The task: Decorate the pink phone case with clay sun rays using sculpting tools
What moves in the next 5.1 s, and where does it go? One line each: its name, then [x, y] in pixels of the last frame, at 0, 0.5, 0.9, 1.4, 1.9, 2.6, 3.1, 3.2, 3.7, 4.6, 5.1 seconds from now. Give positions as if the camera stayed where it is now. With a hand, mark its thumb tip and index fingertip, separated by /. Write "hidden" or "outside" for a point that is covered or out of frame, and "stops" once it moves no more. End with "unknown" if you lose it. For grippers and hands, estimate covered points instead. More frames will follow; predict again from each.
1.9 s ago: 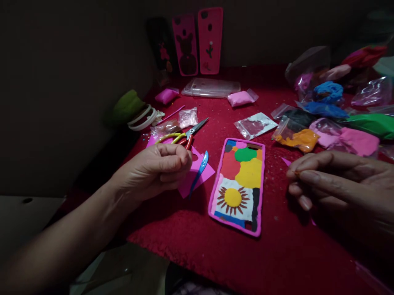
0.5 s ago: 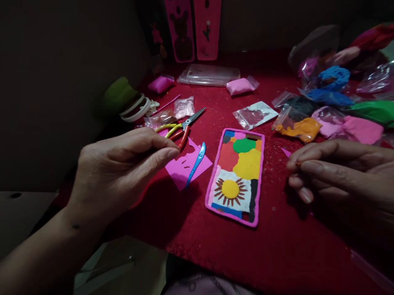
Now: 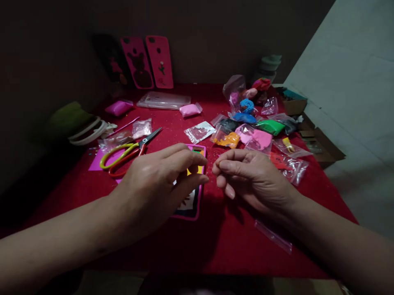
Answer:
small brown clay lump: [217, 164] hidden hidden hidden hidden [212, 168] [210, 172] [211, 172] [212, 170] [214, 168] [216, 166]
left hand: [204, 171]/[204, 167] [214, 173]/[216, 172] [212, 173]/[212, 171] [213, 174]/[213, 173] [208, 174]/[208, 177] [209, 167]/[206, 176] [210, 170]/[211, 176] [209, 171]/[212, 176] [216, 178]/[215, 178] [201, 167]/[201, 165] [196, 164]/[184, 165]
right hand: [218, 166]/[217, 169] [218, 171]/[221, 178] [216, 169]/[217, 177] [215, 170]/[218, 178] [212, 169]/[215, 180] [214, 166]/[213, 176] [211, 170]/[212, 179] [211, 170]/[213, 179] [210, 173]/[213, 181] [213, 167]/[213, 172] [216, 164]/[216, 169]

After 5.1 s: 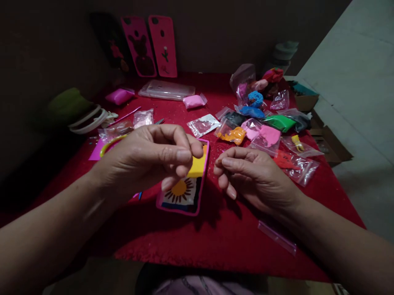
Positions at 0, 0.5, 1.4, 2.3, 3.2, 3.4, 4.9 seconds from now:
left hand: [199, 160]/[187, 160] [173, 144]/[174, 137] [157, 132]/[163, 123] [156, 136]/[163, 139] [151, 147]/[152, 149] [150, 146]/[152, 148] [150, 145]/[147, 139]

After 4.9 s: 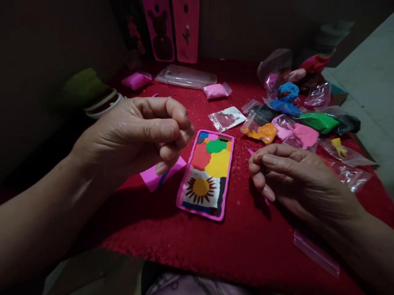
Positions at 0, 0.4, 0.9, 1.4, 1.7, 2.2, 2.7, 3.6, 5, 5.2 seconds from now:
thin rolled brown clay strip: [187, 117] [191, 132] [190, 136] [189, 141] [191, 130] hidden hidden hidden hidden hidden
left hand: [182, 136]/[183, 128] [192, 140]/[190, 142] [196, 137]/[186, 137] [189, 141]/[200, 139] [199, 137]/[188, 140] [201, 156]/[204, 155] [199, 160]/[191, 153] [201, 157]/[194, 154] [200, 152]/[199, 154] [200, 160]/[192, 155]

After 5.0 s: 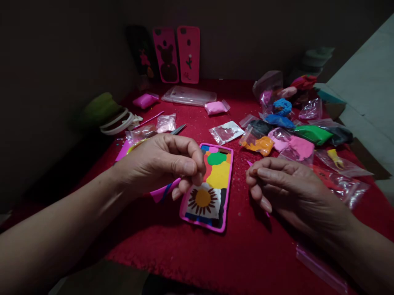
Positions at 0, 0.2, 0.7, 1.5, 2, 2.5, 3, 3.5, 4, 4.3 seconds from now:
left hand: [201, 167]/[200, 168] [200, 174]/[194, 169] [204, 166]/[204, 168] [205, 172]/[199, 172] [205, 175]/[197, 174] [205, 168]/[203, 175] [206, 164]/[208, 174] [205, 168]/[202, 176] [205, 175]/[199, 177] [202, 176]/[198, 178]

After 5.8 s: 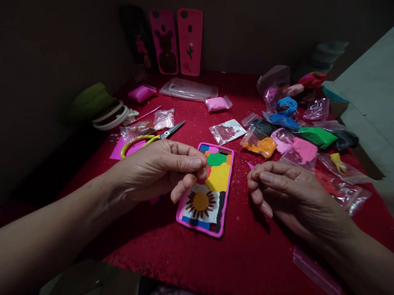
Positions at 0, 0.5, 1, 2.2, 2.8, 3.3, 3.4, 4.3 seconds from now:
small brown clay lump: [257, 175] [259, 175] [259, 175] [259, 175] [259, 176] [269, 182] [268, 182] [257, 184]
thin rolled brown clay strip: [204, 164] [203, 157] [201, 151] hidden [157, 183] hidden hidden hidden
left hand: [203, 167]/[208, 172] [200, 160]/[212, 163] [193, 150]/[215, 155] [167, 167]/[176, 161] [139, 147]/[145, 138] [258, 190]/[259, 185] [266, 192]/[261, 185] [256, 181]/[255, 191]
right hand: [257, 175]/[255, 179] [255, 173]/[255, 177] [255, 173]/[254, 176] [258, 176]/[256, 178] [256, 177]/[255, 177] [270, 181]/[264, 186] [271, 181]/[268, 190] [268, 186]/[251, 191]

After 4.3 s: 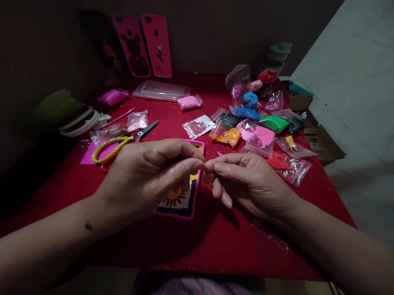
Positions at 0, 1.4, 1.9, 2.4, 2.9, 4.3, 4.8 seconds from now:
small brown clay lump: [206, 165] hidden hidden [133, 130] hidden hidden hidden
left hand: [204, 163]/[205, 171] [147, 143]/[148, 150] [144, 137]/[144, 152] [136, 139]/[130, 142] [134, 138]/[129, 143] [154, 159]/[145, 163] [146, 175]/[146, 172]
right hand: [213, 164]/[204, 172] [217, 160]/[211, 160] stops

